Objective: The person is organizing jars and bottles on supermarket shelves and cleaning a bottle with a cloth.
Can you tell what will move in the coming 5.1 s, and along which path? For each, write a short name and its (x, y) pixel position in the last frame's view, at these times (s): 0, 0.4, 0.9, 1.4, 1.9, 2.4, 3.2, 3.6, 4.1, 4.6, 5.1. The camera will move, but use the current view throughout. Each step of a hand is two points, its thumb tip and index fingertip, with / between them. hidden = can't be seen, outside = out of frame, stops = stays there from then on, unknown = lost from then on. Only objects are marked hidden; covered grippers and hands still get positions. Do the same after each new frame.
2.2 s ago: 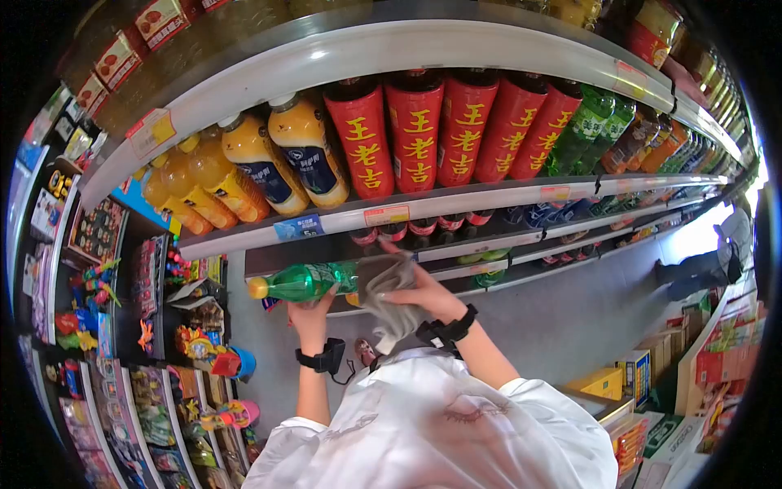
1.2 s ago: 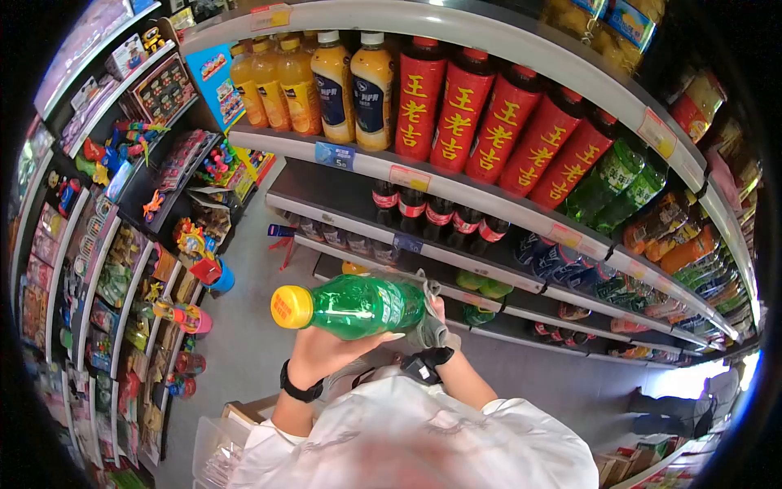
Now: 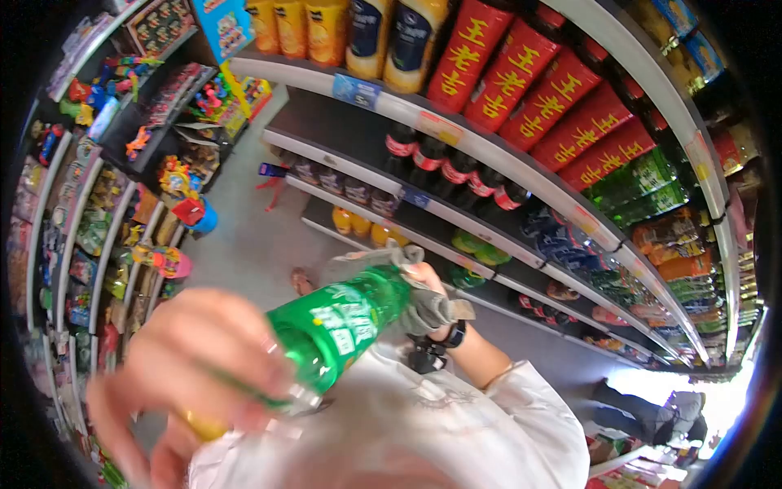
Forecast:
green Sprite bottle with yellow cap: (328, 333) (342, 355) (379, 350) (404, 340) (395, 347) (345, 292) (368, 287) (350, 243) (410, 193) (402, 224) (394, 231)
gray cleaning cloth: (418, 297) (392, 300) (404, 299) (429, 294) (421, 294) (422, 294) (414, 256) (405, 257) (431, 251) (469, 170) (452, 182)
right hand: (407, 267)/(355, 257) (380, 279)/(329, 275) (401, 274)/(352, 268) (428, 270)/(379, 261) (416, 270)/(367, 264) (415, 255)/(366, 249) (408, 243)/(406, 223) (382, 280)/(400, 224) (436, 239)/(450, 188) (486, 181)/(491, 137) (429, 228)/(462, 144)

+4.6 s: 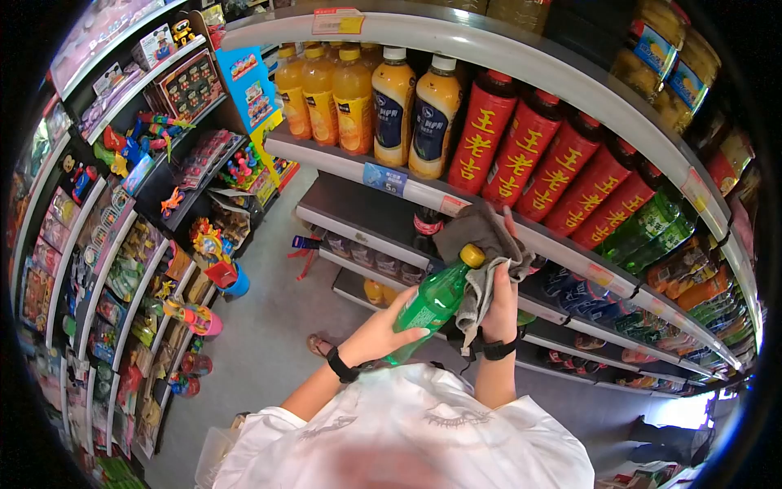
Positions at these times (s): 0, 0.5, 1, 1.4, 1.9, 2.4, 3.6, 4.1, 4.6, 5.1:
green Sprite bottle with yellow cap: (431, 303) (426, 310) (435, 368) (458, 350) (482, 317) (472, 294) (170, 342) (211, 437) outside hidden
gray cleaning cloth: (486, 254) (472, 267) (470, 303) (498, 291) (539, 263) (503, 304) (252, 337) (297, 399) (308, 469) outside
left hand: (424, 334)/(417, 287) (421, 343)/(411, 290) (412, 383)/(439, 348) (424, 361)/(443, 331) (435, 368)/(435, 326) (446, 366)/(419, 304) (254, 396)/(187, 365) (297, 451)/(238, 452) outside outside
right hand: (500, 265)/(505, 220) (454, 309)/(480, 232) (482, 347)/(468, 272) (503, 327)/(504, 265) (545, 282)/(526, 273) (485, 333)/(469, 293) (247, 369)/(227, 328) (311, 434)/(271, 404) (337, 465)/(303, 469) outside

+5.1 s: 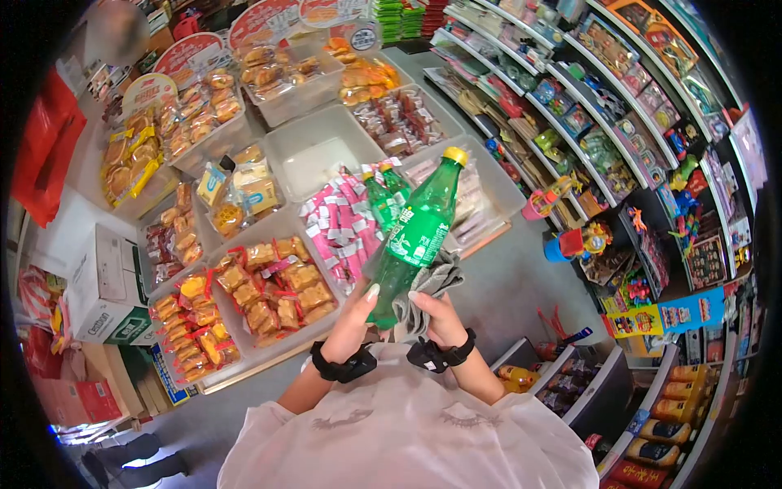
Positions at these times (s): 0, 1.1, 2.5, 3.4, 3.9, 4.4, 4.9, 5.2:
green Sprite bottle with yellow cap: (415, 238) (362, 205) (493, 243) hidden hidden hidden hidden hidden
gray cleaning cloth: (430, 291) (403, 268) (576, 394) (606, 436) (601, 432) (601, 427) (596, 419) (577, 422)
Coca-Cola bottle with yellow cap: (593, 442) (593, 442) (593, 442) (598, 429) (584, 437) (593, 435) (610, 418) (598, 406)
left hand: (374, 290)/(376, 266) (384, 243)/(354, 245) (559, 354)/(563, 354) (607, 422)/(612, 428) (591, 433)/(599, 440) (591, 433)/(600, 435) (612, 423)/(612, 420) (600, 410)/(598, 408)
right hand: (407, 299)/(404, 272) (399, 269)/(406, 244) (579, 394)/(579, 390) (609, 433)/(605, 443) (607, 425)/(602, 445) (605, 423)/(604, 443) (602, 414)/(599, 421) (582, 420)/(581, 433)

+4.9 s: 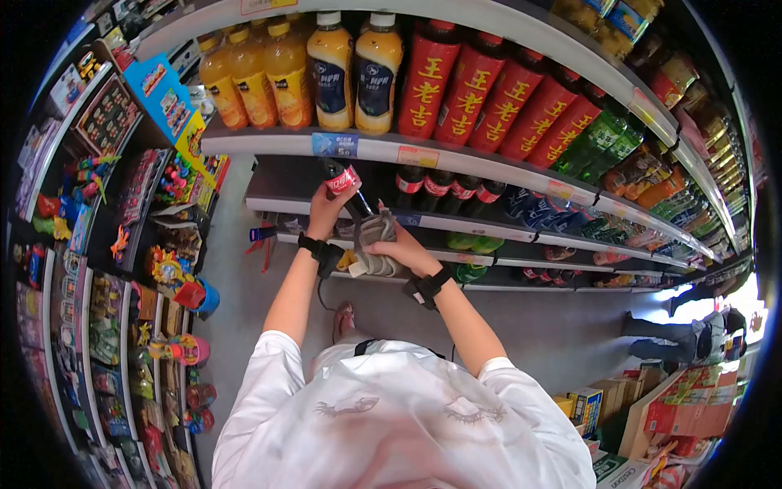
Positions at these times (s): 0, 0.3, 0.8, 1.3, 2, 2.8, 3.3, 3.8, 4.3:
gray cleaning cloth: (376, 242) (402, 278) (459, 316) (451, 325) (470, 340) (441, 374) (386, 348) (288, 305) (285, 237)
Coca-Cola bottle with yellow cap: (347, 189) (349, 234) (376, 288) (369, 321) (390, 352) (377, 313) (363, 290) (290, 267) (279, 280)
left hand: (354, 187)/(346, 182) (360, 240)/(352, 234) (380, 314)/(378, 289) (413, 355)/(397, 332) (442, 383)/(415, 347) (386, 338)/(385, 302) (354, 341)/(325, 284) (275, 355)/(231, 307) (287, 357)/(241, 345)
right hand: (370, 248)/(370, 223) (401, 284)/(403, 246) (468, 321)/(459, 279) (459, 338)/(451, 292) (470, 344)/(469, 308) (426, 391)/(416, 320) (369, 340)/(372, 295) (298, 296)/(276, 282) (306, 223)/(279, 222)

